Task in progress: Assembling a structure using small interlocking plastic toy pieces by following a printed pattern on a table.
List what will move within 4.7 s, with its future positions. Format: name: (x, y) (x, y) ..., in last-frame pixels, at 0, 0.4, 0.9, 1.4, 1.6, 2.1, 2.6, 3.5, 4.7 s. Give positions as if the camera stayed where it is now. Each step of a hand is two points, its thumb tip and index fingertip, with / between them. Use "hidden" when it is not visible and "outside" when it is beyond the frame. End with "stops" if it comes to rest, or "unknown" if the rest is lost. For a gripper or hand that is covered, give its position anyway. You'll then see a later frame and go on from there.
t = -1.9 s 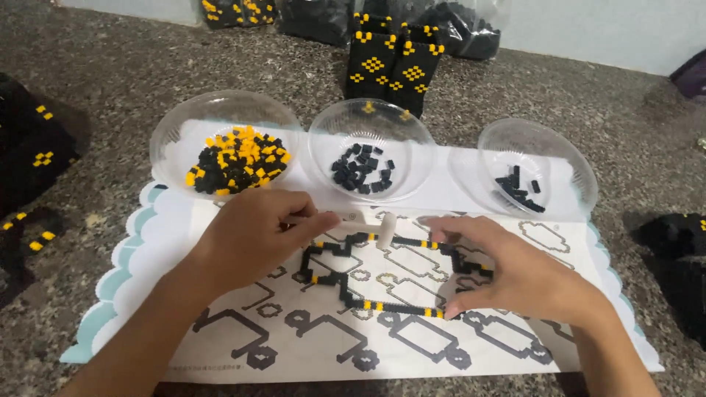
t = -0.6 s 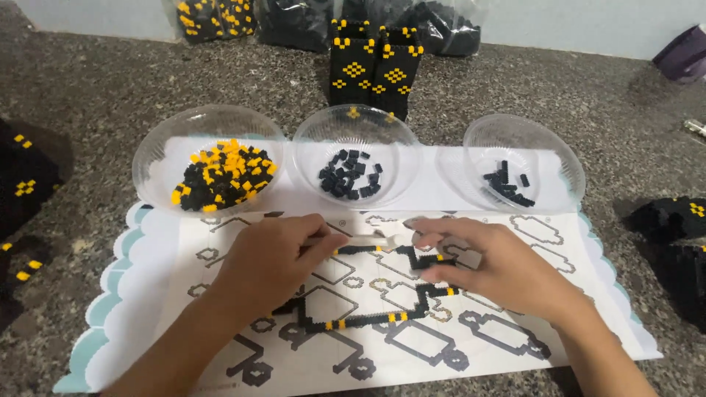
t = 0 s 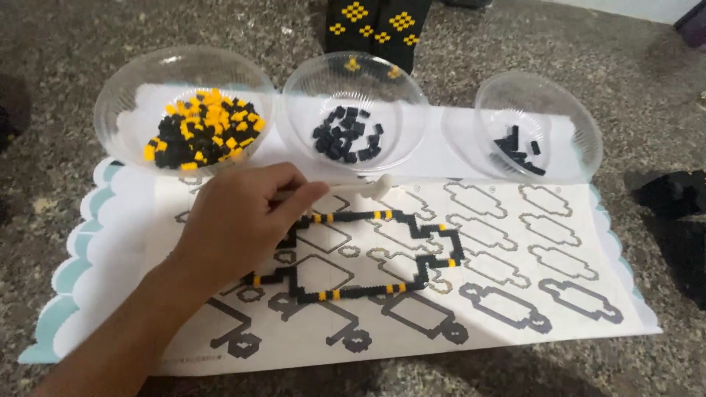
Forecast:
small white plastic mallet: (351, 189) (349, 195) (276, 196) (273, 232) (270, 224) (257, 235) (256, 219) hidden hidden
black brick outline frame with yellow stripes: (355, 256) (357, 256) (358, 253) (358, 254) (358, 254) (359, 256) (356, 263) (431, 140) (431, 154)
left hand: (324, 187)/(299, 211) (320, 188)/(288, 219) (241, 200)/(224, 241) (245, 246)/(227, 268) (246, 240)/(218, 269) (230, 260)/(209, 293) (233, 251)/(220, 269) (293, 117)/(302, 113) (278, 129)/(316, 122)
right hand: (465, 298)/(437, 292) (423, 217)/(408, 202) (417, 225)/(405, 207) (419, 227)/(405, 206) (419, 225)/(406, 207) (419, 225)/(405, 205) (410, 312)/(391, 203) (536, 170)/(611, 65) (586, 140)/(534, 114)

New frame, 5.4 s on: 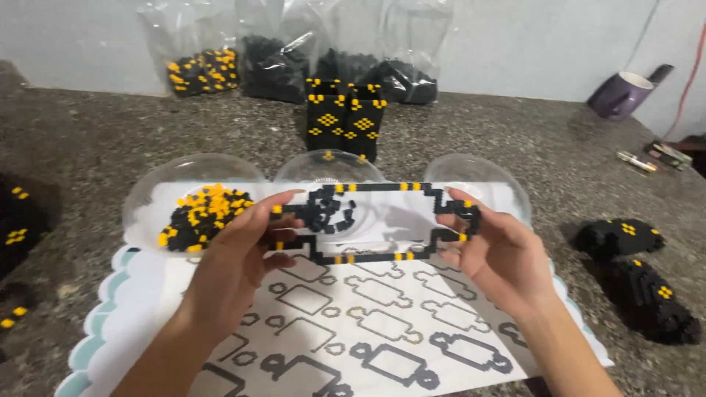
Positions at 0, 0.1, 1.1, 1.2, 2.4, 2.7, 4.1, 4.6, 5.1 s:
black brick outline frame with yellow stripes: (373, 223) (372, 223) (368, 227) (364, 230) (262, 389) outside (317, 347) (311, 350) (293, 332)
large black brick box with yellow diamonds: (15, 226) (15, 226) (15, 226) (15, 226) (15, 226) (15, 226) outside outside outside
left hand: (263, 210)/(290, 194) (260, 210)/(291, 193) (267, 211)/(288, 206) (266, 219)/(279, 204) outside/(239, 348) outside/(90, 364) outside outside outside
right hand: (482, 209)/(449, 192) (483, 209)/(450, 192) (469, 213)/(450, 222) (467, 216)/(445, 220) (362, 345)/(343, 348) (366, 340)/(340, 342) (402, 286)/(392, 289) (402, 286)/(388, 293) (396, 278)/(370, 284)

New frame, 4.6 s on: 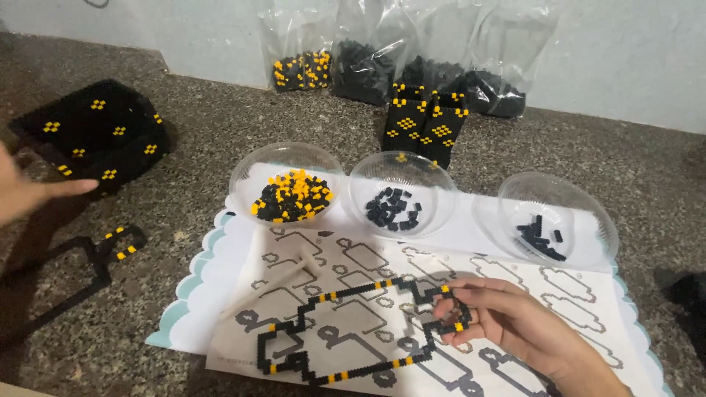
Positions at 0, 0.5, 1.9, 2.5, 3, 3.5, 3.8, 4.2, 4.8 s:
black brick outline frame with yellow stripes: (362, 332) (349, 311) (162, 252) (181, 230) stops
left hand: (90, 182)/(39, 130) (78, 302)/(57, 220) (197, 275)/(121, 222) (178, 195)/(160, 162) (325, 182)/(324, 173) (335, 216)/(325, 203) (333, 216)/(328, 206) (329, 210)/(325, 207) (322, 206)/(324, 213)
right hand: (459, 292)/(444, 297) (455, 282)/(427, 284) (475, 256)/(440, 262) (539, 235)/(502, 236) (558, 226)/(557, 223) (520, 250)/(521, 241) (519, 253)/(515, 241) (513, 248)/(516, 232) (564, 227)/(561, 225)

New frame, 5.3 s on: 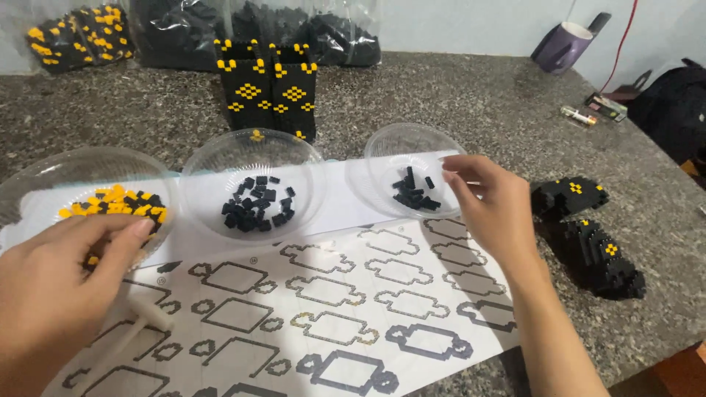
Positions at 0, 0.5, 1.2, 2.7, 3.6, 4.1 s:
small black brick piece: hidden (405, 178) (262, 277) hidden hidden (273, 334)
left hand: (139, 228)/(141, 231) (108, 215)/(109, 208) (263, 322)/(249, 285) (300, 385)/(326, 356) (208, 265)/(221, 254) (268, 342)/(275, 347)
right hand: (448, 172)/(443, 166) (406, 184)/(405, 170) (275, 288)/(259, 277) (398, 182)/(402, 165) (401, 175)/(399, 174) (373, 203)/(371, 193)

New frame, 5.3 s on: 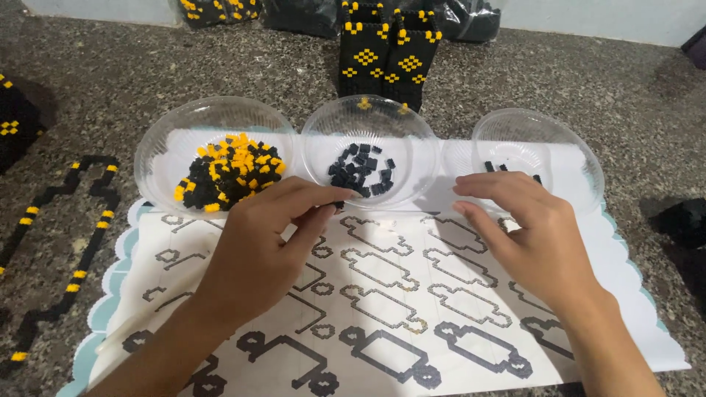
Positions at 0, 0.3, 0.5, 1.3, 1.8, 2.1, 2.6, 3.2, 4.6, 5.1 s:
small black brick piece: (338, 205) (341, 204) (337, 202) (321, 200) (317, 200) (325, 202) stops
left hand: (327, 212)/(352, 193) (324, 212)/(355, 190) (319, 208)/(344, 186) (300, 200)/(344, 200) (295, 200)/(342, 193) (303, 204)/(348, 196) (307, 205)/(348, 196) (309, 210)/(349, 197) (331, 206)/(350, 190) (339, 210)/(346, 199)
right hand: (461, 210)/(455, 192) (463, 212)/(455, 196) (462, 212)/(456, 195) (495, 184)/(499, 163) (511, 186)/(513, 183) (509, 190)/(507, 188) (509, 184)/(513, 187) (508, 185)/(506, 184) (517, 184)/(511, 179) (514, 176)/(511, 166)

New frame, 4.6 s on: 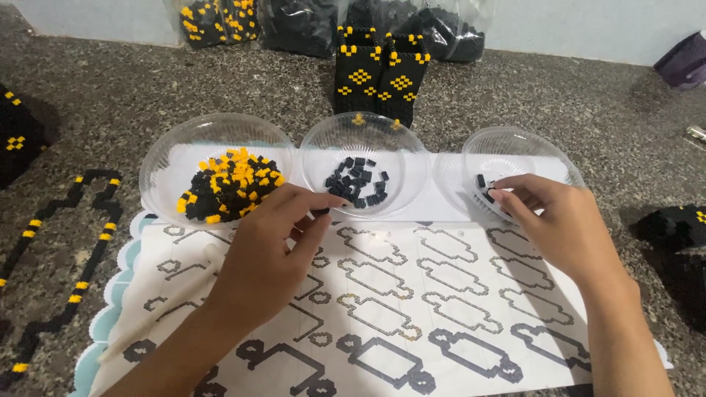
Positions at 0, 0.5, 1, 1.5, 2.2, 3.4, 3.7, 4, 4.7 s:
small black brick piece: (320, 212) (322, 215) (312, 194) (300, 196) (158, 115) (141, 108) (146, 107) (180, 124) (358, 233)
left hand: (325, 218)/(343, 203) (333, 222)/(339, 211) (308, 204)/(309, 184) (306, 208)/(294, 188) (144, 126)/(145, 111) (131, 124)/(121, 105) (138, 127)/(127, 103) (177, 136)/(183, 108) (356, 242)/(370, 221)
right hand: (501, 197)/(496, 192) (498, 189)/(495, 179) (482, 184)/(479, 174) (345, 195)/(333, 189) (209, 166)/(204, 161) (245, 166)/(236, 161) (241, 159)/(220, 147) (250, 146)/(235, 107) (407, 260)/(403, 233)

